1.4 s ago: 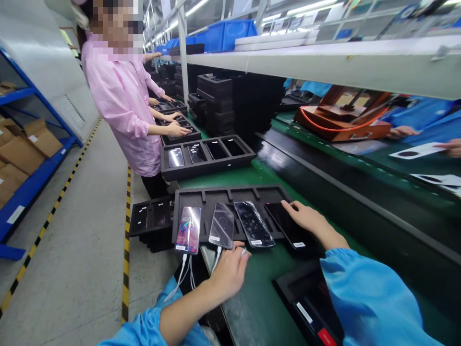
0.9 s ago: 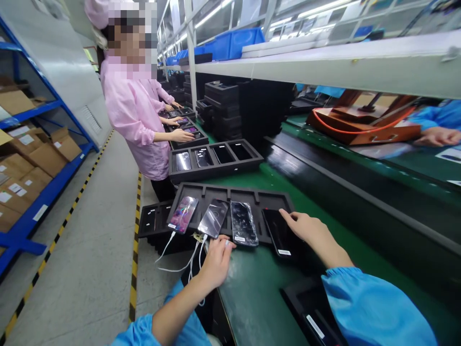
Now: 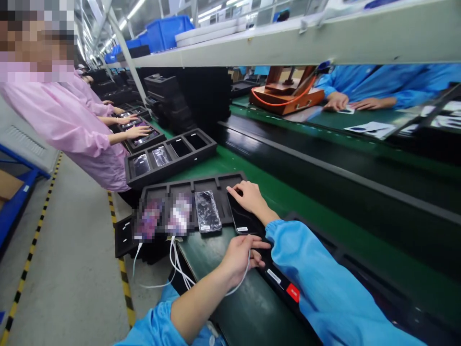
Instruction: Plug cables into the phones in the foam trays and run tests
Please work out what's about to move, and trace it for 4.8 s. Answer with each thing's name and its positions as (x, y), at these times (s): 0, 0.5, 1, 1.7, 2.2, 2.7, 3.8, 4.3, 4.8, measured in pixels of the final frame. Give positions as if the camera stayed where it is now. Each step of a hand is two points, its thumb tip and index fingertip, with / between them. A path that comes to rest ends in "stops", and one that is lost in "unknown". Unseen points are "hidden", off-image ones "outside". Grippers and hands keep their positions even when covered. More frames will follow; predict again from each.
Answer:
white charging cable: (232, 290) (202, 284) (214, 295) stops
left hand: (255, 230)/(259, 240) (247, 230)/(254, 238) (184, 233)/(186, 224) (136, 223)/(137, 217) (138, 222)/(141, 218) (136, 226)/(141, 220) (132, 230)/(135, 224) (133, 227)/(135, 222) (135, 230)/(137, 224)
right hand: (227, 188)/(232, 195) (228, 186)/(235, 196) (230, 186)/(235, 196) (224, 193)/(224, 188) (203, 210)/(212, 203) (235, 218)/(237, 212) (222, 204)/(223, 198) (254, 223)/(248, 217) (223, 223)/(214, 218)

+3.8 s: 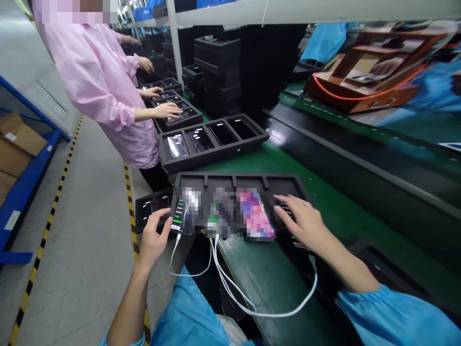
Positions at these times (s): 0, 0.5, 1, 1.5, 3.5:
left hand: (170, 218)/(171, 211) (172, 215)/(172, 209) (173, 219)/(174, 212) (171, 223)/(175, 214) (235, 287)/(241, 277)
right hand: (277, 210)/(272, 200) (322, 241)/(307, 230) (280, 233)/(264, 223) (232, 224)/(218, 216) outside

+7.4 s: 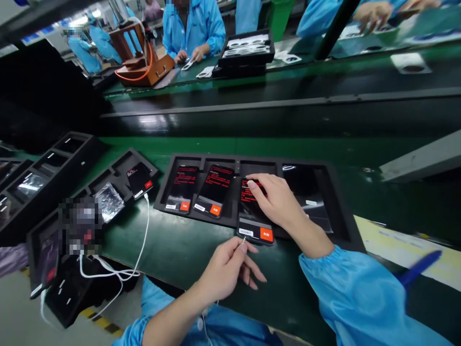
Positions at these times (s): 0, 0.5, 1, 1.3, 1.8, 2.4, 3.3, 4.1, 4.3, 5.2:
white earphone cable: (205, 322) (236, 299) (236, 291) (240, 287) (244, 286) (244, 284) (246, 276) (248, 266) (248, 264) (248, 270)
left hand: (250, 240)/(253, 255) (251, 238)/(260, 256) (260, 244)/(265, 255) (257, 242)/(263, 255) (256, 248)/(257, 260) (253, 247)/(254, 255) (248, 243)/(252, 251) (251, 245)/(256, 251) (248, 244)/(255, 251) (258, 248)/(268, 269)
right hand: (248, 184)/(244, 182) (249, 183)/(245, 184) (248, 193)/(247, 182) (249, 219)/(250, 182) (247, 219)/(247, 185) (258, 186)/(250, 184) (259, 210)/(253, 206) (256, 212)/(252, 213) (260, 218)/(250, 213) (283, 236)/(253, 221)

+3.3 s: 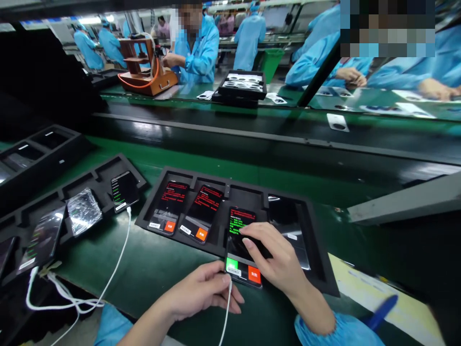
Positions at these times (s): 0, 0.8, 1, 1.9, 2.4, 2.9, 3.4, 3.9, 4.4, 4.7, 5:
white earphone cable: (227, 315) (229, 303) (229, 299) (228, 307) (203, 303) (179, 300) (181, 307) (174, 317) (175, 308) (173, 303) (172, 300)
black smartphone with test screen: (201, 213) (201, 213) (201, 213) (201, 213) (201, 213) (202, 215) (200, 219) (202, 226) (203, 232) (205, 234) (206, 243)
left hand: (233, 277)/(234, 283) (235, 279)/(237, 283) (233, 277)/(237, 283) (241, 282)/(248, 305) (229, 271)/(230, 312) (180, 244)/(191, 252) (176, 249)/(193, 258) (176, 261)/(193, 272) (181, 263)/(194, 276) (182, 261)/(195, 278) (179, 264)/(193, 281)
right hand: (246, 240)/(240, 236) (243, 242)/(238, 243) (246, 250)/(237, 242) (267, 272)/(239, 251) (262, 263)/(240, 243) (196, 188)/(199, 186) (193, 189)/(196, 189) (193, 185)/(193, 188) (190, 242)/(190, 197) (190, 231)/(191, 199) (195, 187)/(204, 188)

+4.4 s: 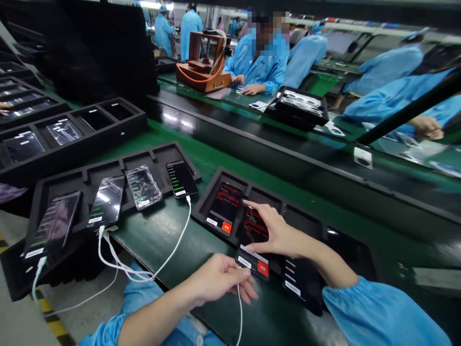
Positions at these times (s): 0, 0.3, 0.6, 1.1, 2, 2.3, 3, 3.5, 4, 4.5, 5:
white earphone cable: (241, 312) (239, 307) (237, 303) (235, 295) (221, 330) (221, 332) (228, 335) (233, 338) (209, 343) outside (192, 328)
black smartphone with test screen: (255, 242) (257, 244) (258, 254) (258, 254) (258, 254) (258, 254) (259, 270) (259, 268) (248, 274) stops
black smartphone with test screen: (224, 208) (224, 208) (224, 208) (224, 208) (224, 208) (224, 208) (224, 208) (224, 208) (220, 237) (218, 243) (219, 242)
left hand: (258, 271)/(251, 285) (259, 269)/(253, 288) (255, 271)/(252, 290) (247, 276)/(253, 295) (249, 306)/(249, 324) (249, 308)/(251, 326) (260, 315)/(253, 326) (257, 304)/(255, 325) (216, 276)/(212, 301) (208, 273)/(206, 285) (213, 268)/(219, 280)
right hand: (245, 248)/(241, 203) (247, 238)/(243, 205) (258, 195)/(258, 197) (245, 174)/(253, 179) (242, 182)/(248, 187) (250, 189)/(249, 192) (248, 270)/(243, 227) (245, 271)/(240, 224) (219, 211)/(216, 205) (214, 211)/(211, 207) (211, 214)/(215, 213)

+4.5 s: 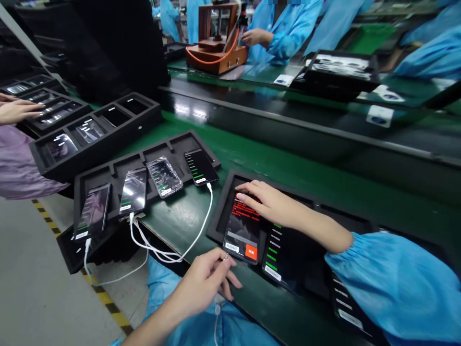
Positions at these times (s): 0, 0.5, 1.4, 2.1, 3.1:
white earphone cable: (216, 322) (223, 305) (216, 296) (220, 282) (228, 273)
left hand: (236, 256)/(233, 268) (241, 251)/(247, 263) (239, 256)/(242, 262) (233, 252)/(244, 259) (231, 246)/(253, 263)
right hand: (238, 196)/(234, 193) (235, 199)/(239, 199) (236, 236)/(229, 195) (234, 222)/(230, 195) (234, 223)/(228, 194)

